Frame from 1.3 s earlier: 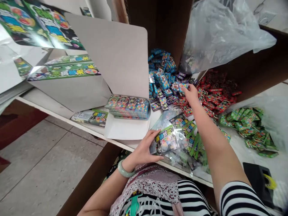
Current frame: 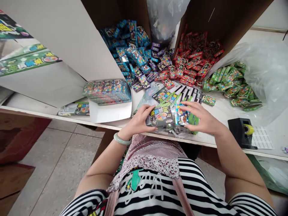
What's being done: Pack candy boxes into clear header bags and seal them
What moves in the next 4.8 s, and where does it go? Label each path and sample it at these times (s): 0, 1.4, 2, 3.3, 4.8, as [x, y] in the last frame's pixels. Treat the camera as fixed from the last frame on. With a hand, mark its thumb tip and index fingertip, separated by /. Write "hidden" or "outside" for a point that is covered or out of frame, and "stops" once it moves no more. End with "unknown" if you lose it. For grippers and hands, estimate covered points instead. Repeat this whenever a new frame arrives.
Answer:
clear header bag with printed card: [161, 116] [166, 128] [166, 132] [166, 131] [163, 132]
left hand: [156, 128]/[155, 105] [161, 124]/[153, 106] [161, 116]/[161, 116] [162, 119]/[163, 118] [167, 118]/[162, 116]
right hand: [185, 122]/[178, 107] [173, 120]/[174, 113] [176, 118]/[176, 117] [185, 120]/[182, 115] [166, 114]/[169, 116]

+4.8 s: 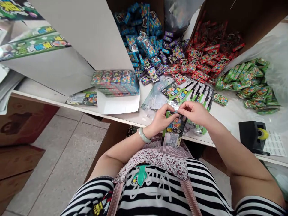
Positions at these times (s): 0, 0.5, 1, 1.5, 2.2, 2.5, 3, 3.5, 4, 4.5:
clear header bag with printed card: [174, 129] [166, 107] [109, 75] stops
clear header bag with printed card: [175, 93] [175, 93] [175, 93] [175, 96] [179, 97] [184, 95] [177, 96] [172, 115] [175, 130] [176, 131]
left hand: [178, 114]/[173, 112] [144, 120]/[147, 113] [121, 86]/[117, 74] [172, 101]/[169, 91] [172, 106]/[170, 91] [173, 89]/[176, 89] [168, 95]/[171, 91] [168, 103]/[168, 97] [173, 114]/[174, 111] [178, 115]/[175, 114]
right hand: [177, 110]/[180, 112] [182, 107]/[181, 106] [178, 107]/[177, 107] [179, 85]/[182, 80] [186, 85]/[188, 83] [192, 93]/[193, 94] [195, 90]/[192, 83] [179, 111]/[177, 110] [188, 118]/[185, 115] [187, 117]/[188, 117]

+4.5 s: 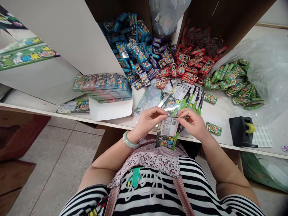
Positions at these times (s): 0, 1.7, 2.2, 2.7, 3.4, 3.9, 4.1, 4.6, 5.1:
clear header bag with printed card: [168, 132] [157, 113] [156, 114] [159, 109] stops
white sheet of oval stickers: [213, 123] [213, 123] [213, 123] [215, 128] [234, 118] [221, 116] [219, 123] [212, 124] [209, 126]
left hand: [168, 116]/[166, 116] [152, 97]/[152, 95] [152, 99]/[151, 95] [204, 124]/[204, 121] [220, 108]/[221, 103] [203, 109]/[205, 107] [202, 111]/[198, 110] [202, 111]/[195, 109] [199, 112]/[194, 110]
right hand: [177, 118]/[178, 118] [217, 120]/[215, 117] [215, 132]/[216, 125] [225, 129]/[231, 124] [241, 121]/[240, 118] [225, 122]/[226, 117] [223, 124]/[222, 124] [222, 121]/[220, 124] [220, 122]/[216, 126]

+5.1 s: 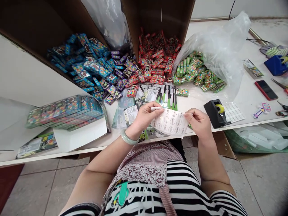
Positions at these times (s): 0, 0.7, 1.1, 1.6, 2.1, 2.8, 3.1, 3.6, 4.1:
left hand: [164, 110]/[161, 110] [164, 113]/[160, 116] [165, 112]/[160, 116] [165, 111]/[159, 116] [166, 113]/[161, 117] [165, 114]/[163, 114] stops
right hand: [184, 114]/[184, 118] [176, 119]/[177, 118] [175, 117]/[177, 119] [176, 116]/[176, 115] [176, 116]/[176, 116] [176, 116]/[175, 116] [174, 117]/[175, 114] [173, 116]/[174, 113] [175, 116]/[175, 117]

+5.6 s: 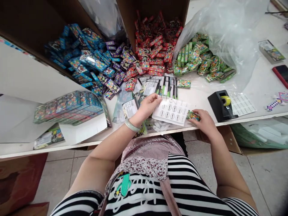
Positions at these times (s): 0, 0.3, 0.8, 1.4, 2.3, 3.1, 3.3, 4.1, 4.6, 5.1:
clear header bag with printed card: [132, 112] [132, 112] [132, 112] [132, 112] [135, 121] [129, 134] [130, 133] [136, 134] [125, 106] [132, 108]
white sheet of oval stickers: [171, 110] [176, 108] [192, 109] stops
green candy box: [193, 116] [207, 109] [195, 113] [193, 116] stops
green candy box: [184, 83] [184, 83] [184, 83] [184, 83] [184, 83] [184, 83] [184, 83] [184, 83] [183, 81] [190, 88]
left hand: [163, 99]/[159, 102] [169, 97]/[166, 99] [187, 104]/[188, 101] [184, 119]/[192, 113] [125, 106]/[124, 100] [127, 121]/[128, 120] [126, 120]/[128, 119] [135, 122]/[133, 117] [105, 104]/[103, 105] [124, 113]/[116, 103]
right hand: [189, 117]/[191, 111] [202, 111]/[206, 106] [193, 118]/[192, 113] [202, 103]/[200, 103] [146, 129]/[146, 130] [128, 116]/[127, 118] [129, 115]/[130, 117] [131, 120]/[132, 119] [184, 83]/[187, 78] [198, 89]/[192, 87]

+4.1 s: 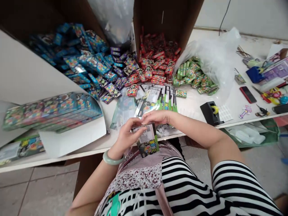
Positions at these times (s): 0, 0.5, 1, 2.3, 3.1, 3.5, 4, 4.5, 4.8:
clear header bag with printed card: [147, 139] [132, 111] [137, 114] [140, 112] [142, 112] [142, 112] [145, 115] [142, 117] [145, 119]
green candy box: [180, 94] [180, 92] [186, 98] [183, 100] [184, 99] [184, 99] [160, 112] [163, 118] [160, 115]
left hand: [146, 127]/[142, 123] [110, 109]/[107, 109] [128, 118]/[119, 108] [145, 124]/[139, 101] [145, 124]/[139, 103] [145, 125]/[138, 103] [147, 126]/[141, 102] [145, 129]/[141, 104] [147, 133]/[144, 108]
right hand: [140, 125]/[142, 124] [181, 94]/[183, 90] [193, 100]/[188, 97] [181, 102]/[186, 98] [180, 99]/[188, 95] [182, 102]/[187, 97] [165, 120]/[154, 110] [168, 124]/[157, 119] [165, 122]/[155, 116]

